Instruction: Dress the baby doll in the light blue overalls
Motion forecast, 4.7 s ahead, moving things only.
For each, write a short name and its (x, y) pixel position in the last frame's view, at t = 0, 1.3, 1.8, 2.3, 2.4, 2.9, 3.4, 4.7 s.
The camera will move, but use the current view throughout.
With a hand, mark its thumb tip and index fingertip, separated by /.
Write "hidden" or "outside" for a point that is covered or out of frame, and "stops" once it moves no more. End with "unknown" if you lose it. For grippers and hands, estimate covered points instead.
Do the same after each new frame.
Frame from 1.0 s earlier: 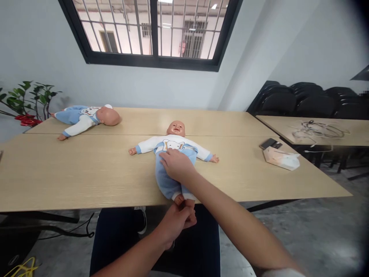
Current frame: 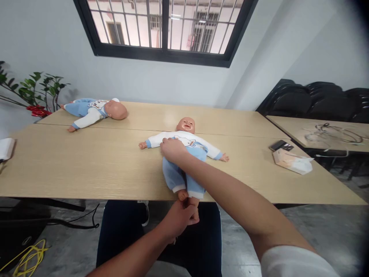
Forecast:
baby doll in white top: (184, 148) (187, 138) (187, 138) (186, 138) (186, 138) (187, 135) (187, 136) (187, 138)
light blue overalls: (183, 167) (189, 149) (189, 152) (189, 153) (190, 153) (190, 150) (187, 149) (188, 153)
left hand: (199, 206)/(196, 207) (182, 174)/(175, 185) (170, 136)/(169, 136) (170, 138)/(170, 137) (169, 138)/(169, 136) (169, 133)/(170, 130) (167, 131)/(167, 130) (168, 128)/(166, 130)
right hand: (164, 148)/(164, 148) (198, 165)/(200, 164) (180, 128)/(181, 127) (160, 134)/(157, 130) (160, 129)/(155, 122) (172, 120)/(163, 115) (177, 127)/(170, 125) (173, 123)/(174, 127)

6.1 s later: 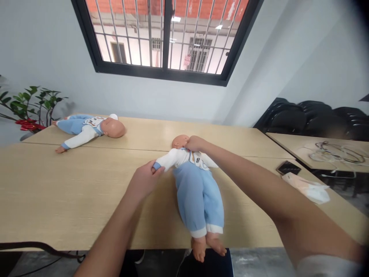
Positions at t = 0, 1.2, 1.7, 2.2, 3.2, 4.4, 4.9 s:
baby doll in white top: (192, 168) (185, 172) (182, 172) (183, 171) (182, 172) hidden (181, 173)
light blue overalls: (197, 190) (193, 198) (185, 198) (186, 197) (186, 198) hidden (184, 201)
left hand: (163, 167)/(160, 171) (150, 165)/(147, 165) (148, 162)/(145, 161) (173, 156)/(176, 153) (170, 156)/(173, 155) unknown
right hand: (184, 147)/(188, 150) (187, 175)/(185, 165) (171, 156)/(176, 152) unknown

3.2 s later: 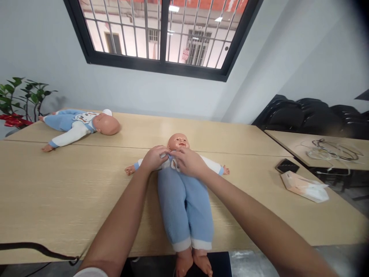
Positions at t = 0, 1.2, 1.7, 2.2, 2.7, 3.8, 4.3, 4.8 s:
light blue overalls: (184, 200) hidden (183, 202) (187, 203) (185, 202) (187, 204) (186, 206) (184, 210)
right hand: (179, 159)/(172, 156) (216, 176)/(213, 175) (212, 157)/(211, 160) (201, 164)/(202, 151) (199, 167)/(195, 159) (208, 165)/(204, 168) (209, 174)/(207, 179) (210, 171)/(207, 176)

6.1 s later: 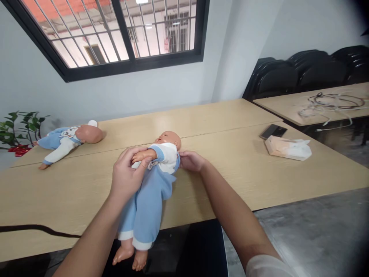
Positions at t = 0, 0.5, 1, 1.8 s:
light blue overalls: (146, 200) (152, 199) (155, 198) (161, 195)
left hand: (149, 157)/(147, 150) (161, 162)/(160, 155) (166, 164)/(166, 157) (168, 167)/(167, 160)
right hand: (177, 153)/(171, 155) (173, 158)/(174, 156) (170, 157)/(168, 152) (179, 167)/(177, 167)

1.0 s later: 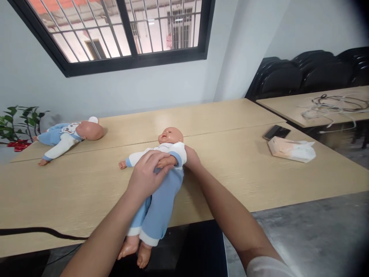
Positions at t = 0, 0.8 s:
right hand: (172, 156)/(171, 151) (181, 166)/(179, 166)

